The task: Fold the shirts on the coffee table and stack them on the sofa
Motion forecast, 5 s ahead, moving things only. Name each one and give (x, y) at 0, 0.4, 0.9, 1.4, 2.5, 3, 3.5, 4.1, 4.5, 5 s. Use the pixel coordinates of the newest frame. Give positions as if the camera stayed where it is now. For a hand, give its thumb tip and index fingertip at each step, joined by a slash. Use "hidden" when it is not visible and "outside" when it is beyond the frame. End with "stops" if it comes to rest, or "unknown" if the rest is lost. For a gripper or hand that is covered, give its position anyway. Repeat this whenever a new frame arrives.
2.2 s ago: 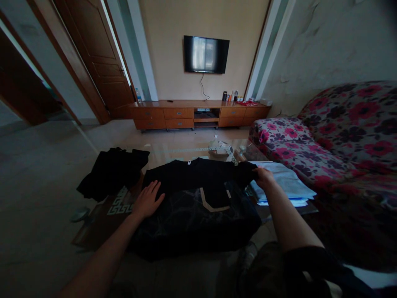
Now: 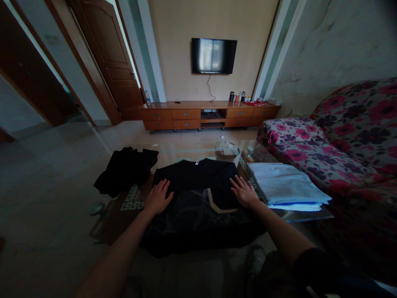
left hand: (172, 193)/(170, 182) (172, 193)/(169, 182) (172, 193)/(169, 182) (179, 195)/(180, 183) (179, 196)/(180, 183) unknown
right hand: (233, 189)/(231, 179) (226, 194)/(230, 191) (232, 184)/(230, 177) (217, 196)/(216, 183) (233, 198)/(231, 197) (229, 194)/(229, 195) (219, 193)/(217, 182) (221, 176)/(224, 170) (224, 171)/(229, 165) (226, 171)/(229, 165)

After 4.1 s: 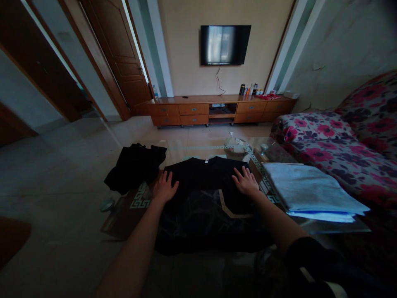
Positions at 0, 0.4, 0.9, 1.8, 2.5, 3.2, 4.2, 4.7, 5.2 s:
black T-shirt with patterned chest band: (211, 205) (210, 204) (210, 204) (210, 203) (208, 193) (211, 199) (211, 205) (213, 210) (211, 207)
left hand: (177, 181)/(171, 173) (177, 177)/(169, 169) (173, 174)/(173, 170) (174, 197)/(170, 184) (176, 179)/(173, 170) (161, 192)/(162, 185) (147, 268)/(150, 257) (143, 275)/(140, 273) (153, 207)/(158, 206)
right hand: (233, 176)/(235, 169) (236, 171)/(241, 164) (239, 171)/(242, 164) unknown

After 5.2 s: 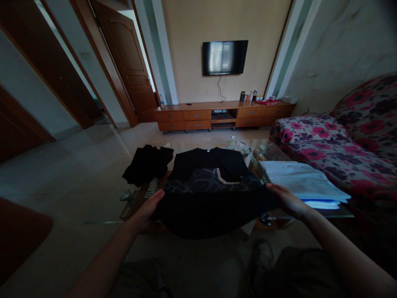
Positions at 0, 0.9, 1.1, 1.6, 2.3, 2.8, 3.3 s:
black T-shirt with patterned chest band: (212, 192) (213, 185) (214, 187) (214, 194) (213, 186) (212, 186) (211, 183)
left hand: (166, 191)/(169, 192) (164, 193)/(166, 190) (153, 200)/(154, 195) (122, 234)/(129, 224) (166, 177)/(162, 179) (168, 187)/(169, 182) (168, 188)/(172, 175)
right hand: (267, 186)/(263, 189) (262, 183)/(262, 185) (279, 186)/(275, 186) (308, 206)/(302, 204) (264, 170)/(265, 174) (256, 181)/(251, 179) (254, 180)/(251, 173)

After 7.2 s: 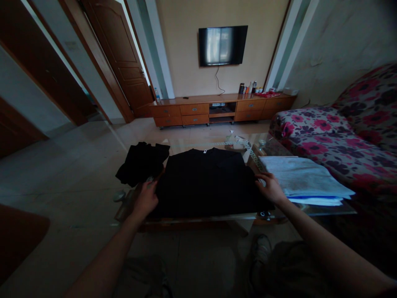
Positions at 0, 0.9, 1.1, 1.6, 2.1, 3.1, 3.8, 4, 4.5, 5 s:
left hand: (157, 194)/(160, 182) (208, 197)/(207, 183) (209, 200)/(209, 184) (187, 202)/(182, 186) (172, 206)/(162, 193) (188, 187)/(184, 175) (168, 190)/(165, 180) (169, 186)/(166, 177) (173, 168)/(168, 163) (171, 166)/(168, 155)
right hand: (256, 181)/(254, 176) (208, 190)/(210, 178) (204, 192)/(205, 181) (229, 195)/(232, 181) (248, 197)/(253, 184) (220, 184)/(224, 172) (243, 183)/(250, 173) (243, 178)/(251, 171) (239, 162)/(248, 157) (237, 159)/(244, 152)

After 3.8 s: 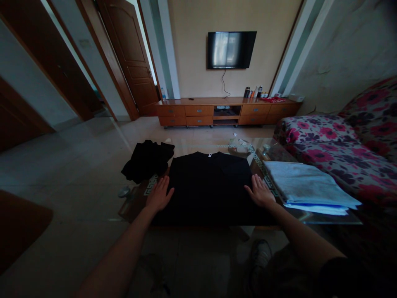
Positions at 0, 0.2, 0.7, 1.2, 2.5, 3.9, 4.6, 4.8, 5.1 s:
black T-shirt with patterned chest band: (211, 190) (211, 189) (210, 192) (210, 192) (213, 200) stops
left hand: (172, 189)/(169, 178) (174, 185)/(170, 176) (177, 168)/(173, 162) (175, 165)/(173, 155) (162, 196)/(166, 194) (190, 189)/(186, 194) (209, 186)/(208, 174) (209, 187)/(206, 175) (202, 186)/(198, 174)
right hand: (246, 187)/(253, 177) (246, 182)/(255, 174) (243, 165)/(252, 161) (241, 162)/(248, 156) (266, 191)/(261, 189) (234, 192)/(236, 195) (210, 184)/(212, 173) (211, 184)/(214, 175) (220, 185)/(223, 175)

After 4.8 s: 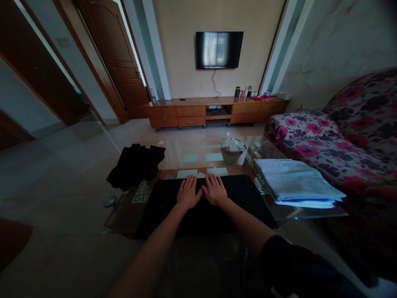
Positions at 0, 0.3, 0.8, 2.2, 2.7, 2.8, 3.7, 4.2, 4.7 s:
black T-shirt with patterned chest band: (205, 204) (205, 205) (205, 205) (205, 204) (205, 205) (205, 204) (206, 198) stops
left hand: (201, 189)/(198, 177) (194, 189)/(189, 177) (176, 189)/(168, 179) (208, 206)/(209, 191) (181, 192)/(175, 180) (173, 190)/(165, 180) (191, 198)/(190, 186) (198, 205)/(197, 189) (164, 192)/(154, 183)
right hand: (203, 186)/(206, 176) (212, 187)/(216, 176) (240, 185)/(246, 175) (209, 202)/(212, 186) (233, 186)/(239, 175) (238, 185)/(243, 174) (221, 192)/(223, 181) (224, 195)/(223, 183) (238, 187)/(242, 177)

